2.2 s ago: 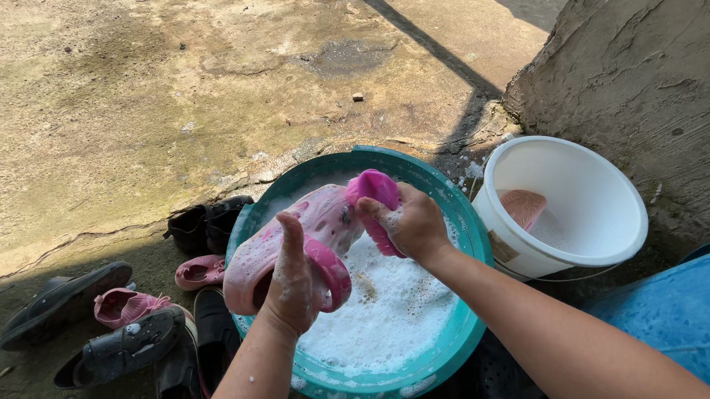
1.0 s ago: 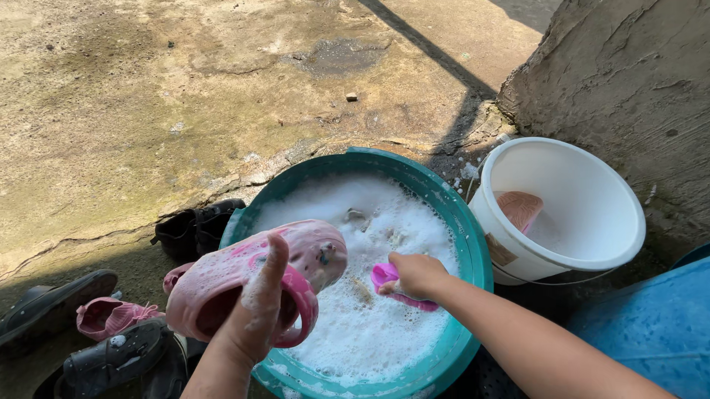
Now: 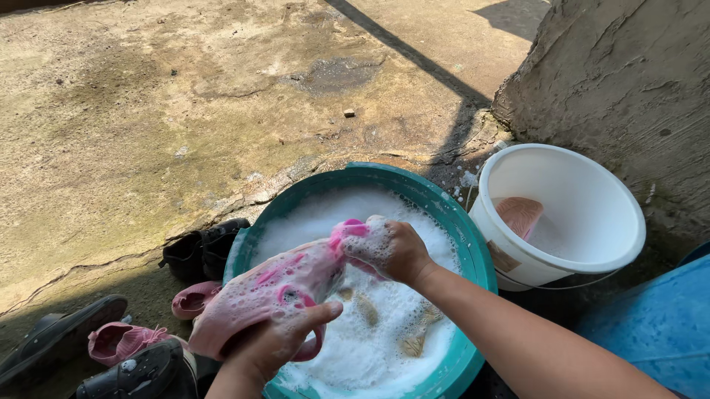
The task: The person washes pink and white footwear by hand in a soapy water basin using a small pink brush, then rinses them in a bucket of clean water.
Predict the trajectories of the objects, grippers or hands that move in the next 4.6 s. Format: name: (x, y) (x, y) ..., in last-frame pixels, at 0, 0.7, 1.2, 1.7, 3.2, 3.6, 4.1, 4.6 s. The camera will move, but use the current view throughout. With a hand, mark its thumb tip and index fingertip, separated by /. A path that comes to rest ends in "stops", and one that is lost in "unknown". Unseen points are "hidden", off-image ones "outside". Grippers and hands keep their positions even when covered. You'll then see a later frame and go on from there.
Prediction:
pink clog: (268, 297) (264, 255) (275, 270) (269, 262) (277, 237) (278, 237) (295, 267) (272, 238)
small pink scrub brush: (353, 242) (370, 239) (321, 257) (326, 262) (340, 268) (335, 260) (343, 213) (332, 279)
left hand: (329, 309)/(311, 283) (287, 244)/(298, 253) (270, 228)/(334, 229) (252, 226)/(327, 220) (235, 215)/(315, 192) (248, 214)/(318, 197) (310, 226)/(343, 225) (232, 222)/(309, 198)
right hand: (341, 256)/(337, 240) (366, 215)/(363, 217) (311, 259)/(315, 248) (321, 257)/(328, 248) (328, 253)/(338, 241) (329, 247)/(336, 239) (337, 203)/(350, 206) (321, 268)/(338, 264)

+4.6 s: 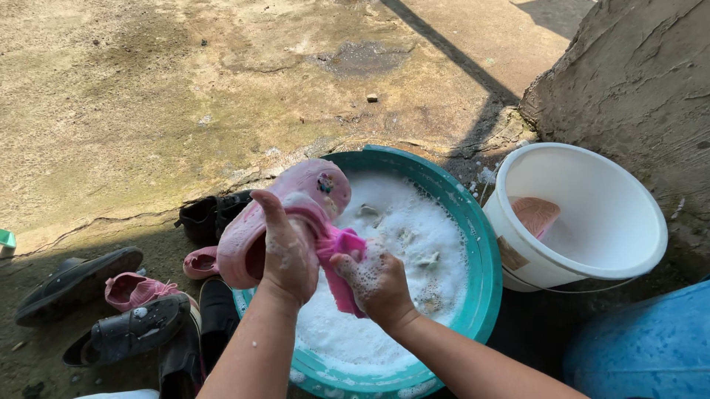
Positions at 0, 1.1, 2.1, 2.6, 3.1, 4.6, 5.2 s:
pink clog: (286, 219) (287, 219) (290, 257) (291, 240) (283, 264) (281, 268) (289, 267)
small pink scrub brush: (342, 266) (371, 259) (345, 235) (434, 282) (349, 240) (422, 282) (397, 283)
left hand: (250, 199)/(326, 185) (215, 200)/(299, 196) (281, 216)/(350, 219) (190, 220)/(296, 214) (307, 236)/(318, 239) (317, 241)/(316, 246) (330, 276)/(324, 254)
right hand: (332, 255)/(348, 252) (361, 250)/(370, 246) (340, 226)/(346, 229) (440, 292)/(446, 293) (354, 244)/(349, 237) (428, 294)/(428, 295) (395, 282)/(396, 284)

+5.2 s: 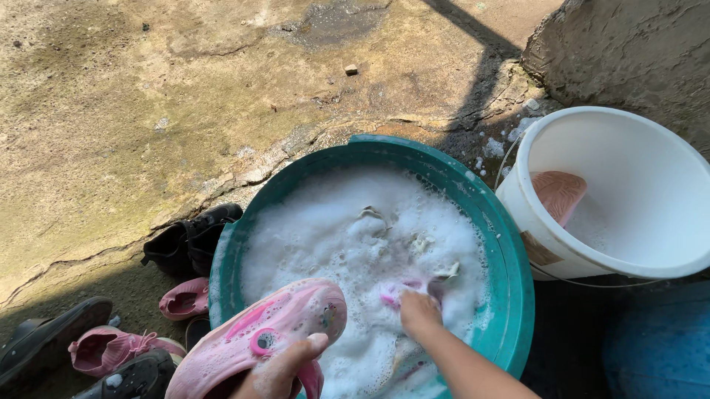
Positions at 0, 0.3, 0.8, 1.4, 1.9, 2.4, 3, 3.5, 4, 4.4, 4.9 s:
pink clog: (262, 338) (244, 350) (232, 331) (240, 291) (224, 289) (228, 284) (238, 286) (232, 285) (233, 281) (225, 289) (216, 271)
small pink scrub brush: (404, 295) (303, 278) (346, 275) (377, 290) (302, 245) (365, 281) (319, 241) (355, 277) (343, 258) (345, 276) (389, 302)
left hand: (317, 342)/(307, 307) (308, 334)/(300, 304) (290, 346)/(286, 323) (291, 320)/(302, 301) (285, 298)/(286, 284) (256, 280)/(252, 261) (283, 269)/(270, 262) (271, 270)/(270, 258) (278, 268)/(281, 261) (256, 272)/(255, 258) (222, 258)/(213, 247)
right hand: (401, 295)/(403, 296) (303, 291)/(304, 280) (335, 283)/(346, 272) (382, 268)/(375, 272) (313, 251)/(322, 253) (363, 280)/(379, 278) (346, 241)/(340, 245) (356, 242)/(353, 249) (351, 244)/(349, 253) (352, 255)/(349, 256) (389, 292)/(389, 295)

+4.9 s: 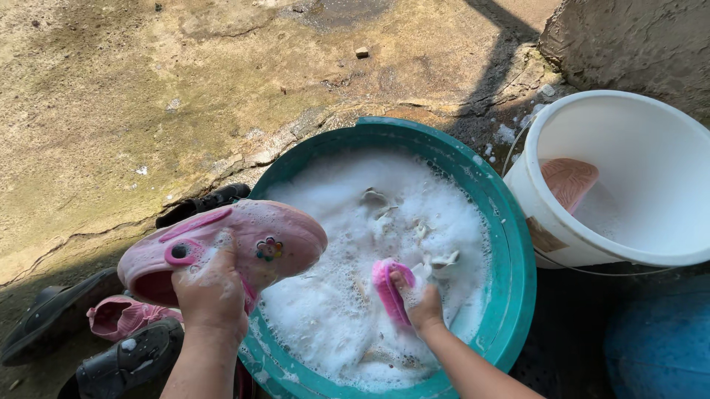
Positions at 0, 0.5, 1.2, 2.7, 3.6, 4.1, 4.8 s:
pink clog: (222, 250) (255, 254) (246, 259) (246, 273) (332, 338) (309, 352) (330, 345)
small pink scrub brush: (392, 288) (326, 212) (345, 240) (347, 263) (369, 254) (298, 318) (316, 299)
left hand: (227, 238)/(220, 228) (295, 246)/(291, 245) (290, 256)/(292, 241) (238, 254)/(241, 243) (316, 346)/(312, 293) (301, 349)/(290, 319) (299, 352)/(287, 326)
right hand: (392, 279)/(392, 281) (340, 209)/(342, 212) (349, 232)/(347, 228) (351, 248)/(352, 254) (361, 273)/(372, 263) (299, 348)/(312, 317) (310, 337)/(331, 309)

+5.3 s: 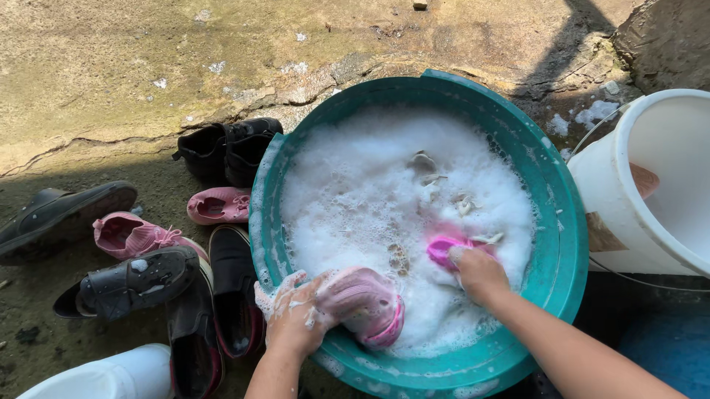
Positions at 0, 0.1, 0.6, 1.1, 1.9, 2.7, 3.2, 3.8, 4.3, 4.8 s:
pink clog: (357, 305) (358, 309) (357, 314) (348, 324) (355, 292) (354, 310) (355, 294) (358, 301) (356, 303) (384, 266)
small pink scrub brush: (450, 253) (453, 263) (380, 278) (316, 288) (432, 253) (337, 279) (416, 245) (343, 255) (444, 267) (427, 273)
left hand: (339, 316)/(323, 274) (344, 317)/(324, 275) (321, 312)/(324, 283) (313, 313)/(312, 293) (343, 305)/(321, 275) (328, 299)/(322, 284) (333, 303)/(321, 276) (328, 302)/(320, 290) (343, 305)/(317, 262) (360, 285)/(353, 238)
right hand: (447, 267)/(450, 256) (441, 273)/(444, 263) (356, 296)/(363, 278) (330, 313)/(336, 290) (426, 260)/(434, 250) (340, 289)/(341, 273) (407, 252)/(410, 248) (337, 276)/(350, 259) (438, 275)/(435, 273) (435, 281)/(441, 272)

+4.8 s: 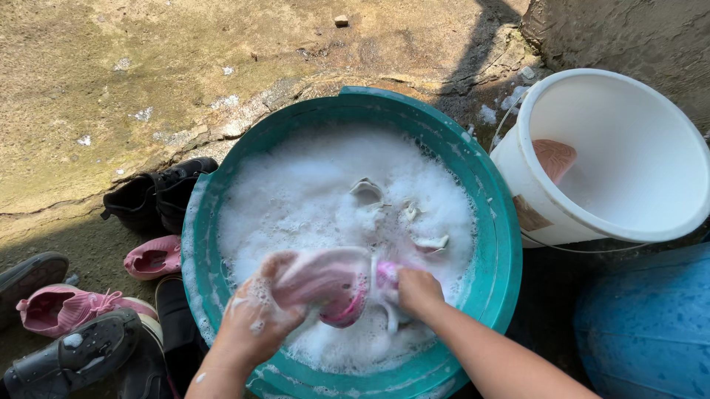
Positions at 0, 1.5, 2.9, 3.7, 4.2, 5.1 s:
pink clog: (324, 283) (329, 287) (341, 305) (349, 272) (337, 261) (319, 306)
small pink scrub brush: (387, 276) (380, 240) (377, 233) (398, 205) (406, 220) (308, 249)
left hand: (302, 307)/(290, 261) (317, 326)/(298, 299) (350, 255)/(332, 237) (343, 245)/(339, 226) (333, 246)/(323, 219) (305, 280)/(304, 262)
right hand: (396, 283)/(400, 272) (368, 251)/(383, 241) (389, 273)/(398, 222) (376, 262)/(394, 214) (387, 241)/(409, 219) (318, 295)/(330, 267)

